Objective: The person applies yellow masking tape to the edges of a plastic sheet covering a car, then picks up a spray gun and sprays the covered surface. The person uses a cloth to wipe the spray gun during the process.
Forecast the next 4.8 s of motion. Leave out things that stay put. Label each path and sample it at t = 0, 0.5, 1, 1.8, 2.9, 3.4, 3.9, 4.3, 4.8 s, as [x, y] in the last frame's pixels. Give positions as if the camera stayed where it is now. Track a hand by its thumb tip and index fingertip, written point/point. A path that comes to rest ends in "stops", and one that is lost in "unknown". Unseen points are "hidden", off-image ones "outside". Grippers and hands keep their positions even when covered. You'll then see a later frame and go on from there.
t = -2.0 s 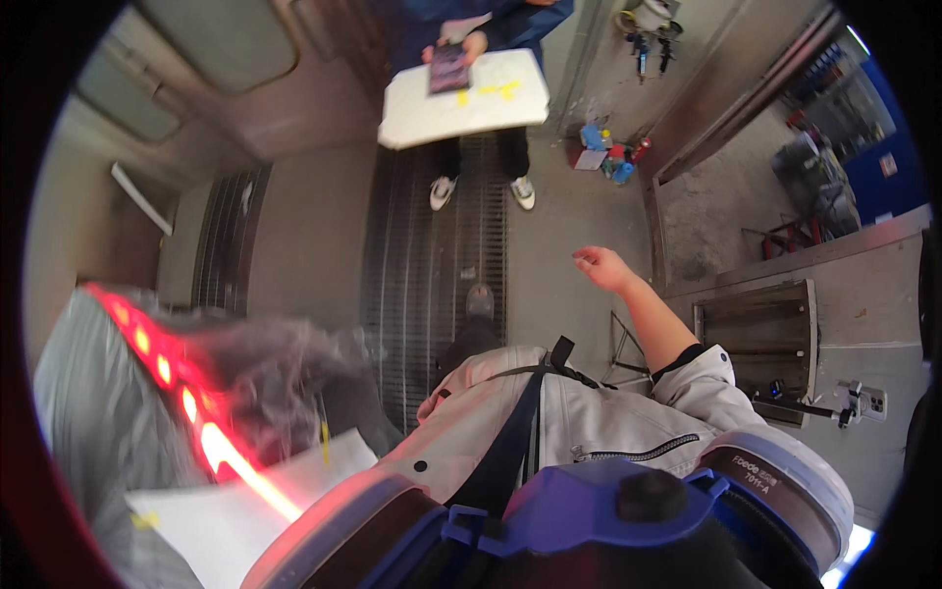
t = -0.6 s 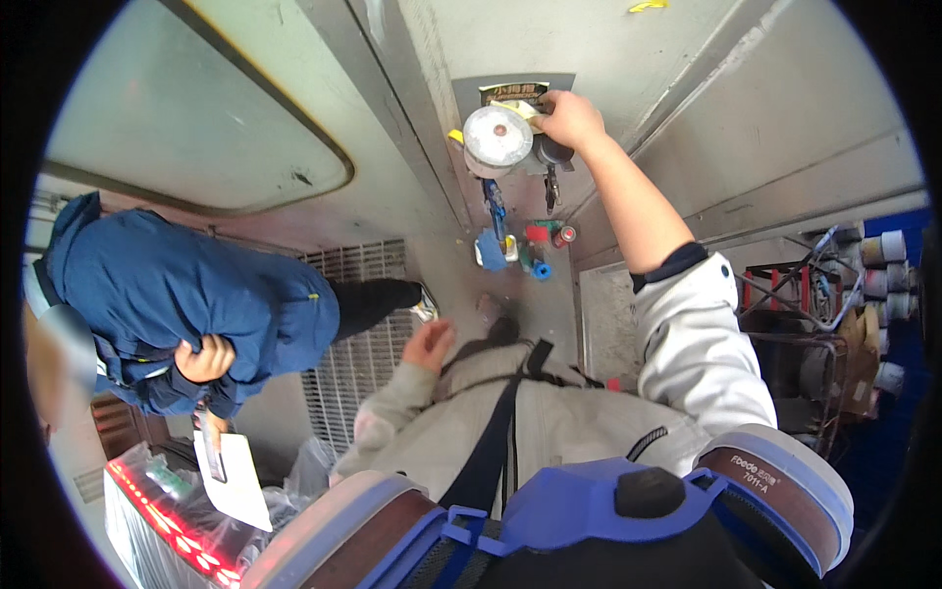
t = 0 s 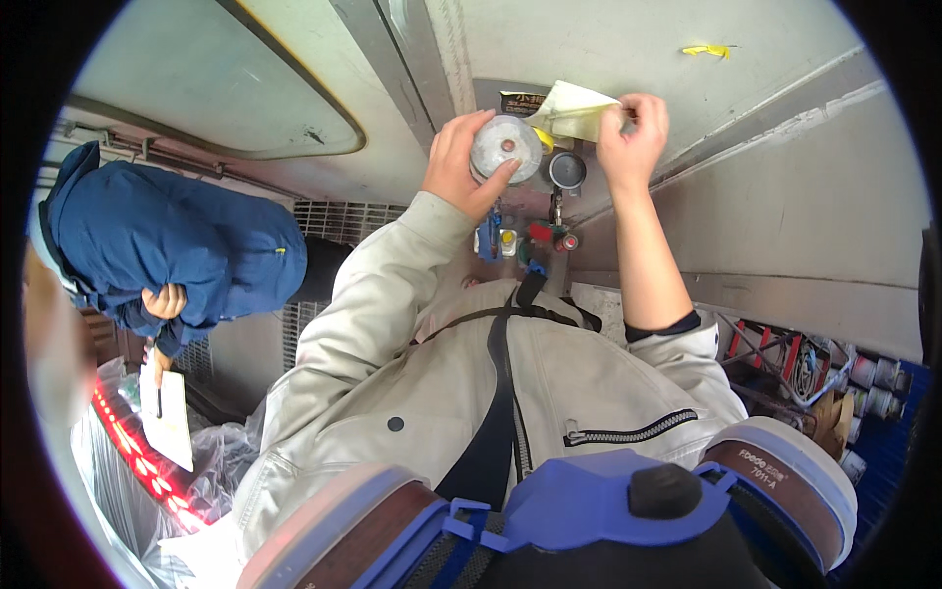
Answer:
pale yellow wiping cloth: [574, 112] [477, 233] [440, 277] [368, 271] [401, 476] [365, 543] [402, 584] outside outside
black spray gun with metal cup: [562, 188] [562, 188] [545, 176] [528, 202] [293, 388] [268, 467] [280, 547] [309, 585] [325, 579]
left hand: [513, 166]/[493, 113] [459, 229]/[458, 206] [390, 257]/[415, 243] [349, 285]/[346, 270] [426, 464]/[423, 461] [389, 507]/[404, 503] [439, 539]/[445, 536] [448, 566]/[454, 563] [436, 582]/[443, 581]
right hand: [611, 110]/[615, 110] [577, 216]/[569, 228] [515, 209]/[541, 183] [504, 207]/[504, 210] [305, 399]/[305, 400] [279, 473]/[281, 476] [290, 548]/[294, 552] [320, 588]/[322, 588] [335, 585]/[333, 585]

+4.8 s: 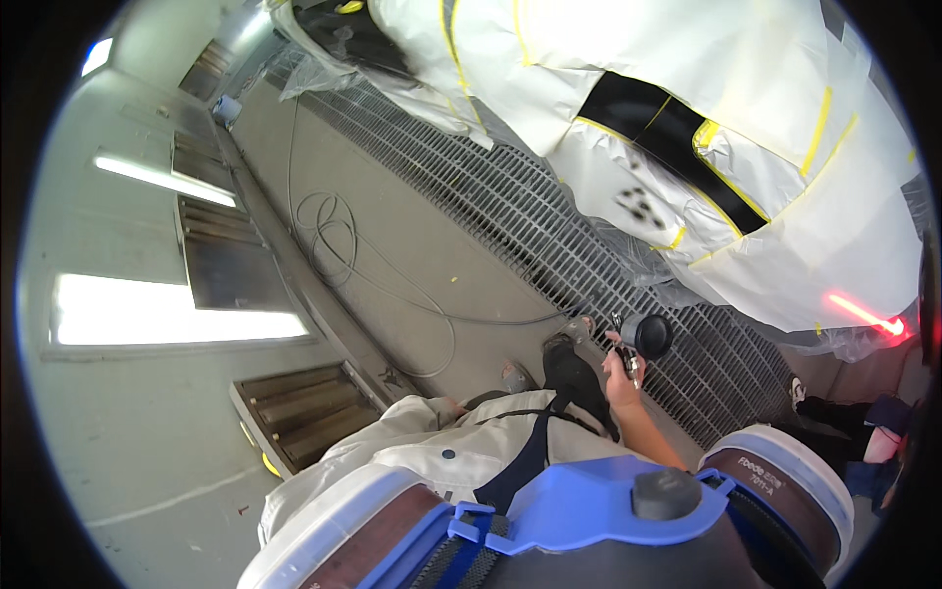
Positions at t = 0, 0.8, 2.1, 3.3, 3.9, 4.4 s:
pale yellow wiping cloth: [484, 416] [486, 367] [580, 304] [586, 301] [598, 289] [605, 289]
black spray gun with metal cup: [634, 345] [612, 314] [658, 295] [651, 253] stops
gray air hose: [478, 321] [478, 321] [596, 333] [606, 317] [615, 299] [617, 297]
left hand: [471, 411]/[464, 414] [492, 375]/[492, 374] [591, 314]/[596, 316] [612, 281]/[613, 298] [617, 282]/[624, 276] [623, 274]/[628, 276]
right hand: [611, 352]/[609, 337] [596, 306]/[596, 298] [643, 291]/[646, 285] [636, 258]/[638, 245] [656, 253]/[646, 251] [652, 251]/[642, 253]

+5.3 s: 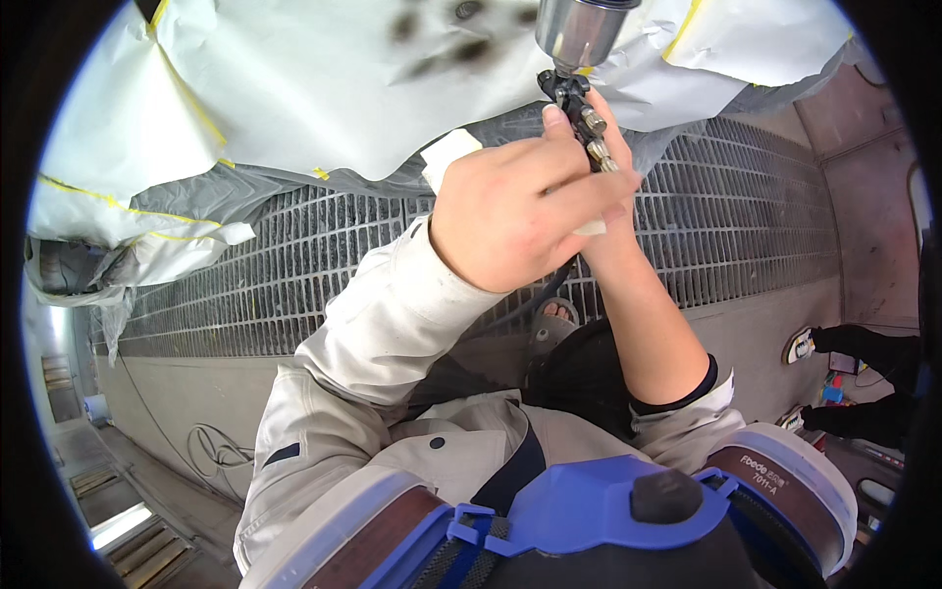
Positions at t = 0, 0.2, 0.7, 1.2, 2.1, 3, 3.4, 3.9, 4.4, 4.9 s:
pale yellow wiping cloth: [450, 156] [444, 152] [571, 218] [555, 179] [599, 248] [575, 239] [575, 242] [584, 258] [586, 282] [450, 257]
black spray gun with metal cup: [571, 91] [570, 94] [575, 97] [574, 92] [672, 20] [597, 25] [589, 26] [614, 37] [638, 75] [750, 101]
gray air hose: [542, 299] [537, 305] [538, 307] [539, 310] [634, 205] [595, 207] [595, 210] [606, 232] [614, 273] [553, 368]
left hand: [586, 210]/[622, 178] [578, 194]/[608, 169] [578, 198]/[629, 166] [576, 146]/[603, 121] [619, 171]/[632, 162] [583, 163]/[602, 160] [583, 166]/[600, 160] [602, 187]/[615, 180] [616, 217]/[631, 219] [425, 203]/[457, 204]
right hand: [547, 122]/[560, 85] [533, 133]/[557, 84] [553, 133]/[573, 85] [544, 139]/[568, 81] [733, 23]/[628, 50] [643, 20]/[575, 74] [632, 14]/[574, 81] [655, 33]/[592, 90] [687, 71]/[617, 137] [836, 145]/[693, 46]

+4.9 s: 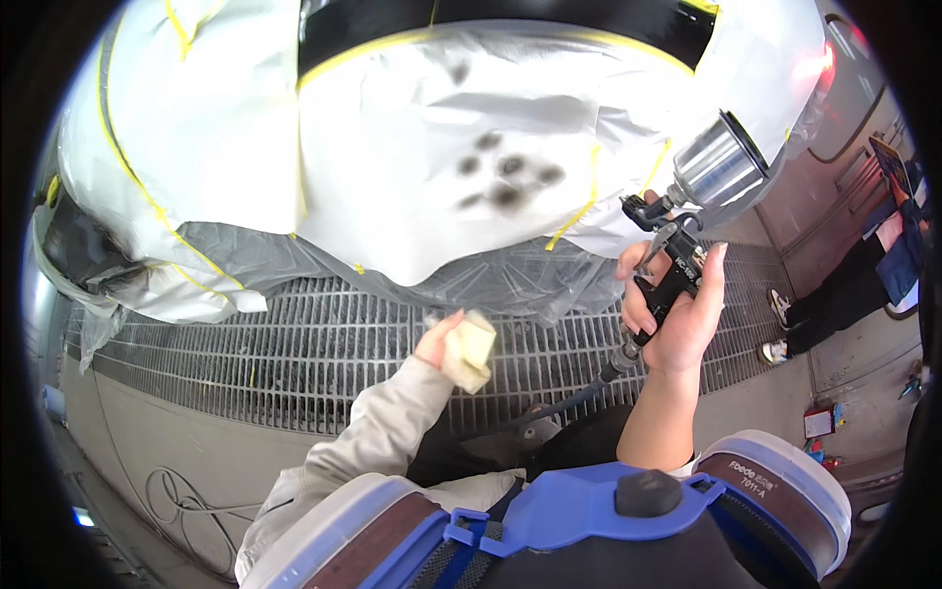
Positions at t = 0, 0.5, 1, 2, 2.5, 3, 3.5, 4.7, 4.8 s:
pale yellow wiping cloth: [469, 352] [408, 321] outside [412, 28] [528, 332] [326, 134] [623, 39] [537, 327] [535, 328]
black spray gun with metal cup: [677, 233] [716, 149] [722, 196] [719, 171] [657, 126] [692, 174] [715, 177] [635, 166] [634, 160]
gray air hose: [567, 403] [581, 393] [618, 369] [635, 348] [554, 359] [573, 367] [586, 330] [575, 341] [576, 342]
left hand: [456, 307]/[478, 311] [372, 294]/[394, 276] outside [349, 63]/[449, 27] [560, 293]/[574, 263] [307, 146]/[309, 121] [601, 41]/[661, 20] [570, 286]/[577, 291] [570, 287]/[577, 289]
right hand: [725, 243]/[649, 204] [782, 153]/[665, 106] [783, 211]/[683, 147] [771, 183]/[680, 136] [736, 138]/[607, 98] [751, 191]/[653, 138] [767, 201]/[679, 136] [709, 176]/[596, 135] [705, 171]/[588, 143]

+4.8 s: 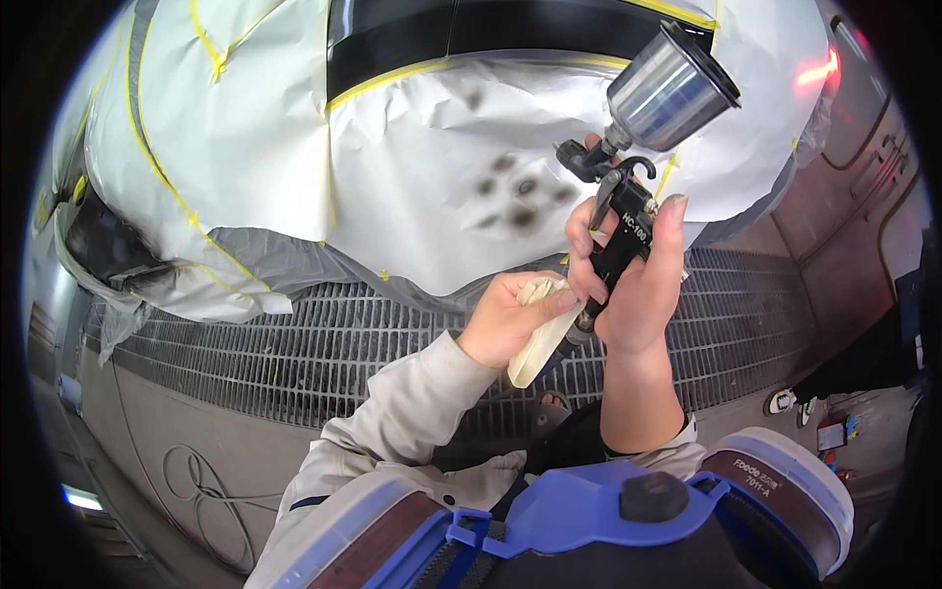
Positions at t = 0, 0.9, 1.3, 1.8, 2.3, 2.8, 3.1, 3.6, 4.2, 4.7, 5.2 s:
pale yellow wiping cloth: [542, 333] [481, 395] [399, 352] [418, 404] [407, 405] [411, 406] [414, 404] [419, 403] [427, 404] stops
black spray gun with metal cup: [624, 184] [635, 68] [535, 114] [537, 113] [521, 80] [528, 85] [583, 66] [609, 41] [654, 45] [664, 92] [675, 115]
gray air hose: [571, 345] [533, 329] [480, 341] [501, 373] [488, 358] [495, 362] [500, 346] [510, 344] [525, 352] stops
left hand: [573, 296]/[581, 299] [498, 390]/[491, 386] [396, 352]/[396, 343] [426, 399]/[414, 394] [426, 397]/[406, 400] [431, 399]/[411, 401] [433, 394]/[414, 397] [438, 392]/[418, 395] [448, 394]/[428, 398] stops
right hand: [687, 192]/[585, 168] [696, 69]/[600, 117] [568, 103]/[528, 167] [574, 95]/[529, 165] [566, 63]/[509, 138] [580, 65]/[521, 144] [634, 57]/[560, 123] [663, 40]/[583, 116] [709, 54]/[608, 46] [715, 97]/[632, 150] [726, 122]/[645, 159]

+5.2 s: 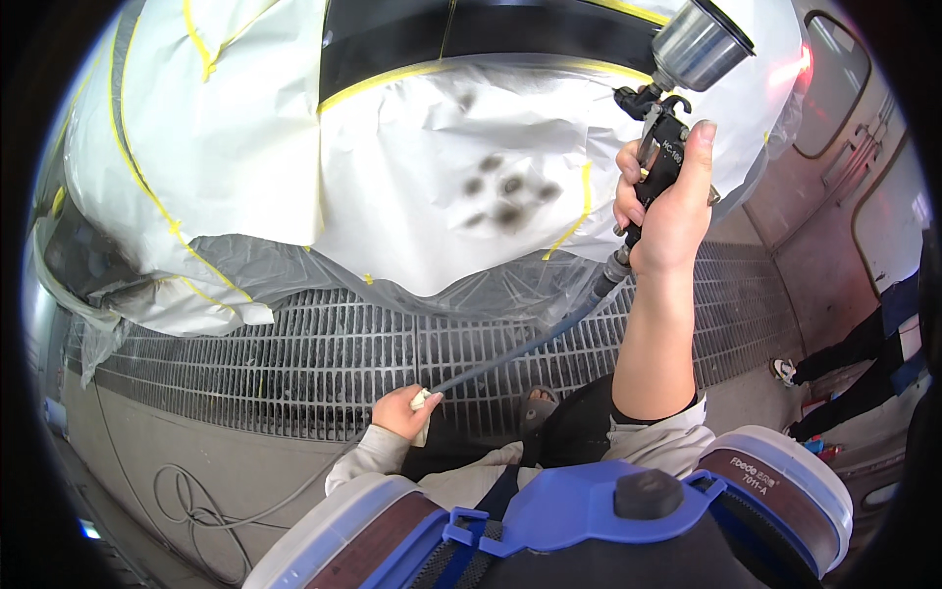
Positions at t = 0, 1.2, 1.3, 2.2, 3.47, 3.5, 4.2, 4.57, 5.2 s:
pale yellow wiping cloth: [421, 406] [424, 408] [424, 406] [461, 373] [536, 284] [538, 291] [566, 303] [557, 353] [557, 389]
black spray gun with metal cup: [664, 118] [704, 131] [689, 118] [571, 226] [538, 237] [541, 238] [558, 233] [577, 231] [581, 242]
gray air hose: [515, 353] [512, 347] [516, 352] [555, 374] [570, 370] [570, 369] [559, 364] [313, 440] [574, 354]
left hand: [440, 397]/[421, 405] [440, 393]/[421, 402] [444, 393]/[423, 401] [473, 375]/[471, 367] [553, 281]/[570, 262] [556, 285]/[574, 265] [566, 295]/[586, 279] [577, 353]/[592, 330] [572, 390]/[585, 377]
right hand: [710, 124]/[635, 157] [746, 142]/[671, 154] [740, 127]/[658, 151] [574, 243]/[554, 229] [530, 274]/[541, 234] [532, 274]/[543, 232] [550, 252]/[551, 228] [572, 242]/[560, 233] [578, 248]/[566, 266]

